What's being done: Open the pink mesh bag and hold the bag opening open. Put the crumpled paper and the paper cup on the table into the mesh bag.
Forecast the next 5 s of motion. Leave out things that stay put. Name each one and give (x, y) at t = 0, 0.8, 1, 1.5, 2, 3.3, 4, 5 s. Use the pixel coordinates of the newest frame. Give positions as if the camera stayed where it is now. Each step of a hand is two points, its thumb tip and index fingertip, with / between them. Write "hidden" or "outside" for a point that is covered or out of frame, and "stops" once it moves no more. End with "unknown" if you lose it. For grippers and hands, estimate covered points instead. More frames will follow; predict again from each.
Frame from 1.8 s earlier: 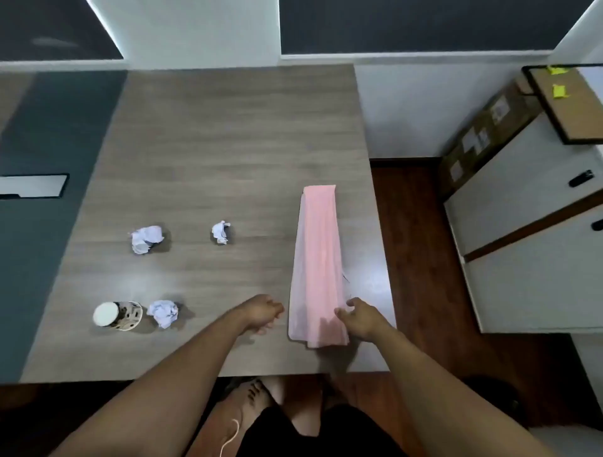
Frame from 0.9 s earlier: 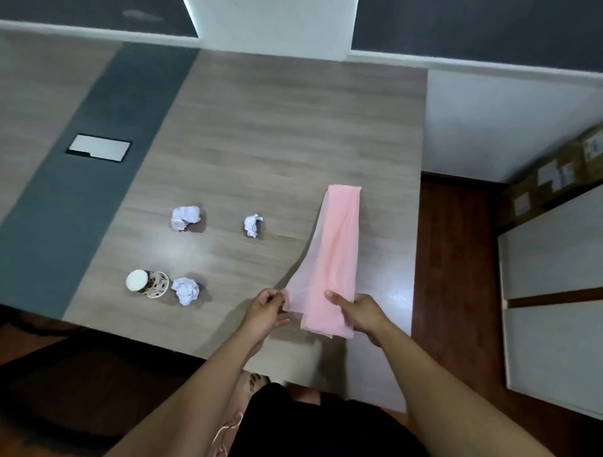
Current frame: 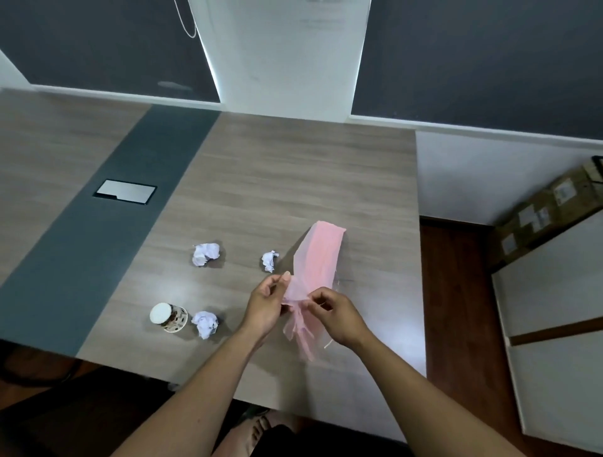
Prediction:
pink mesh bag: (314, 278) (268, 315) (256, 316) (264, 319) (265, 338) (325, 315) (312, 310) (240, 331)
small crumpled white paper: (269, 260) (269, 260) (269, 260) (269, 260) (269, 260) (269, 259) (283, 272) (254, 339)
left hand: (288, 275)/(292, 281) (218, 318)/(225, 323) (211, 311)/(225, 314) (223, 310)/(235, 315) (209, 302)/(223, 314) (271, 260)/(263, 259) (286, 271)/(285, 271) (200, 306)/(207, 308)
right hand: (304, 303)/(307, 308) (304, 298)/(296, 302) (303, 299)/(300, 303) (277, 327)/(277, 325) (306, 324)/(303, 327) (350, 278)/(343, 283) (337, 270)/(328, 283) (270, 300)/(268, 309)

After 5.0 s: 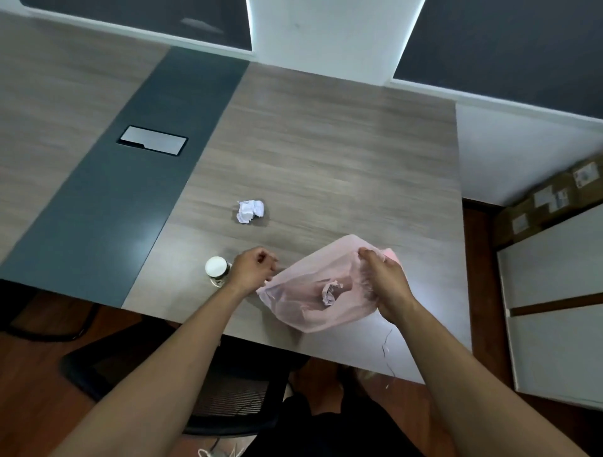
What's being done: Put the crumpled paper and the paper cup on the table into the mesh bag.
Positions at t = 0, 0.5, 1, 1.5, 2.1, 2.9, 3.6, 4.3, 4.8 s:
pink mesh bag: (318, 285) (316, 309) (321, 308) (290, 295) (286, 305) (282, 283) (299, 271) (306, 242) (306, 245)
small crumpled white paper: (331, 293) (329, 322) (320, 324) hidden hidden hidden hidden hidden hidden
crumpled white paper ball: (258, 290) (261, 297) (300, 294) (312, 297) (306, 321) hidden hidden hidden hidden
patterned paper cup: (218, 270) (218, 270) (218, 270) (218, 270) (223, 268) (300, 293) (299, 281) (304, 253) (305, 256)
crumpled white paper ball: (250, 211) (250, 211) (250, 211) (250, 211) (250, 211) (250, 211) (250, 211) (253, 208) (267, 200)
left hand: (268, 260)/(275, 263) (267, 309)/(262, 292) (296, 299)/(301, 299) (309, 285)/(301, 303) (229, 279)/(230, 261) (293, 291)/(293, 286) (304, 269)/(309, 276) (268, 222)/(253, 202) (274, 196)/(272, 190)
right hand: (360, 254)/(360, 262) (359, 258)/(348, 274) (346, 261)/(334, 274) (336, 257)/(324, 271) (335, 262)/(325, 275) (325, 247)/(316, 255) (337, 212)/(330, 222) (346, 198)/(337, 206) (347, 200)/(338, 208)

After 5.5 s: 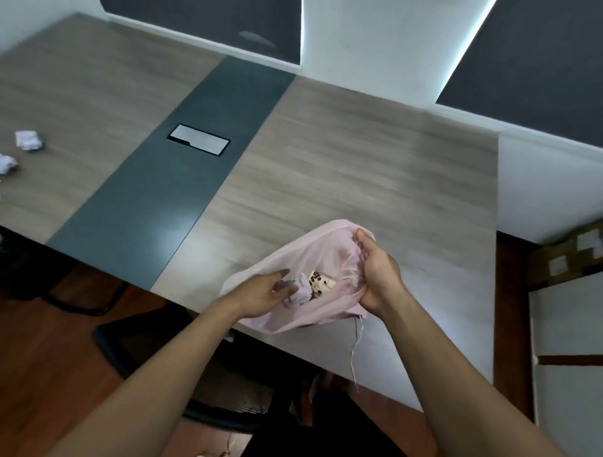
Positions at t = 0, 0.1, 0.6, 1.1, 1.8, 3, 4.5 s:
pink mesh bag: (309, 271) (306, 271) (289, 255) (239, 246) (174, 230) (165, 181) (158, 203)
patterned paper cup: (321, 284) (320, 281) (305, 263) (246, 253) (118, 226) (115, 160) (106, 193)
crumpled white paper ball: (297, 289) (293, 288) (277, 282) (220, 278) (108, 250) (132, 181) (113, 221)
left hand: (296, 288)/(287, 269) (287, 290)/(285, 272) (264, 274)/(270, 273) (199, 262)/(190, 268) (84, 161)/(108, 176) (98, 117)/(108, 142) (96, 131)/(116, 155)
right hand: (352, 235)/(341, 239) (353, 232)/(341, 237) (320, 207)/(306, 216) (256, 186)/(246, 196) (203, 194)/(206, 209) (181, 162)/(183, 174) (175, 182)/(173, 192)

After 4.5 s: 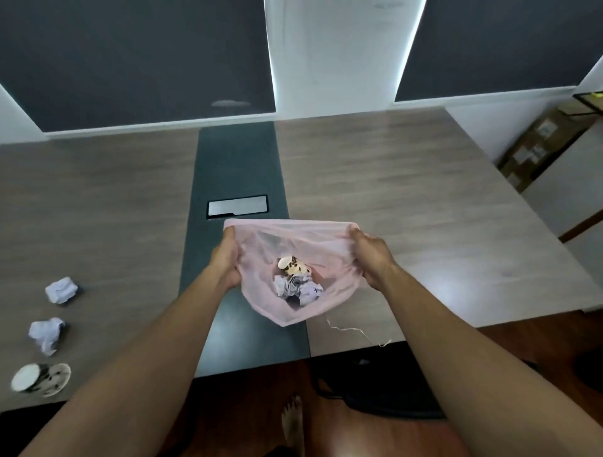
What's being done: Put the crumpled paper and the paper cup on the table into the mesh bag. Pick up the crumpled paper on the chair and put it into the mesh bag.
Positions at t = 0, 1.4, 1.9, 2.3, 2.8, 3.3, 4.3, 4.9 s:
black mesh-back office chair: (396, 382) (396, 382) (404, 364) (403, 372) (401, 398) (400, 411) (405, 431) (405, 433)
left hand: (236, 223)/(252, 238) (275, 292)/(264, 301) (391, 426)/(377, 394) (378, 444)/(378, 416) outside outside outside outside
right hand: (352, 226)/(340, 239) (364, 277)/(365, 278) (427, 425)/(427, 384) (447, 448)/(440, 423) outside outside outside outside

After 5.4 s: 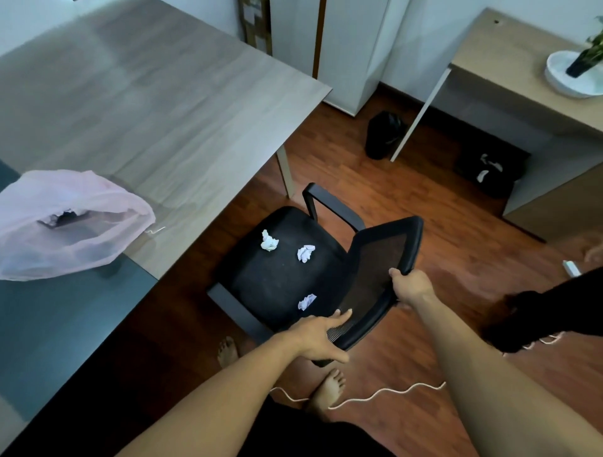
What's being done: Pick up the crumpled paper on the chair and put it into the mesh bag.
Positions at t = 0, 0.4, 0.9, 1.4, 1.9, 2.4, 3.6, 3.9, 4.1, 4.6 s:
pink mesh bag: (68, 224) (68, 224) (68, 224) (68, 224) (64, 222) (150, 207) (266, 257) (269, 269) (263, 277) (263, 295)
patterned paper cup: hidden hidden hidden hidden hidden (82, 201) (243, 232) (263, 259) (253, 259) (252, 278)
black mesh-back office chair: (320, 276) (323, 275) (353, 298) stops
left hand: (347, 358)/(354, 308) (348, 331)/(341, 309) (153, 236)/(162, 230) outside/(4, 272) outside/(3, 258) (55, 191)/(77, 202) (215, 223)/(226, 243) (212, 225)/(217, 255) (211, 232)/(217, 260) (213, 255)/(218, 277)
right hand: (393, 270)/(395, 285) (398, 264)/(418, 262) (289, 226)/(310, 209) (106, 210)/(130, 182) (82, 191)/(91, 194) (172, 140)/(174, 154) (323, 201)/(320, 222) (315, 220)/(313, 239) (306, 233)/(307, 251) (289, 263)/(294, 270)

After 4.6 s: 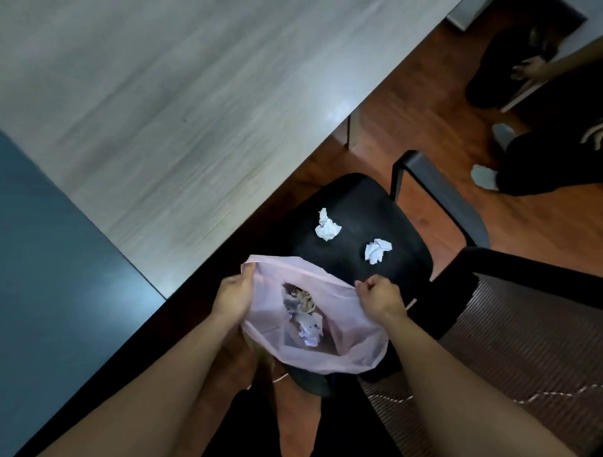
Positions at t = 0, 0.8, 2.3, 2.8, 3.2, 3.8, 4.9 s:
pink mesh bag: (313, 315) (320, 305) (313, 295) (330, 242) (328, 238) (331, 252) (316, 333)
patterned paper cup: (302, 301) (303, 294) (302, 279) (319, 213) hidden hidden hidden
crumpled white paper ball: (378, 251) (360, 236) hidden hidden hidden hidden hidden
crumpled white paper ball: (327, 226) (327, 226) (341, 221) (346, 235) (319, 227) (326, 234) hidden
crumpled white paper ball: (370, 325) (370, 325) (370, 325) (370, 325) (370, 325) hidden (324, 296)
left hand: (250, 261)/(254, 294) (264, 246)/(273, 266) (268, 240)/(284, 254) (287, 186)/(301, 203) (280, 203)/(292, 218) (283, 233)/(296, 251) (250, 267)/(276, 293)
right hand: (358, 280)/(365, 292) (361, 235)/(362, 234) (338, 226)/(341, 218) (356, 228)/(346, 225) (361, 227)/(353, 239) (349, 327)/(371, 304) (324, 293)/(339, 289)

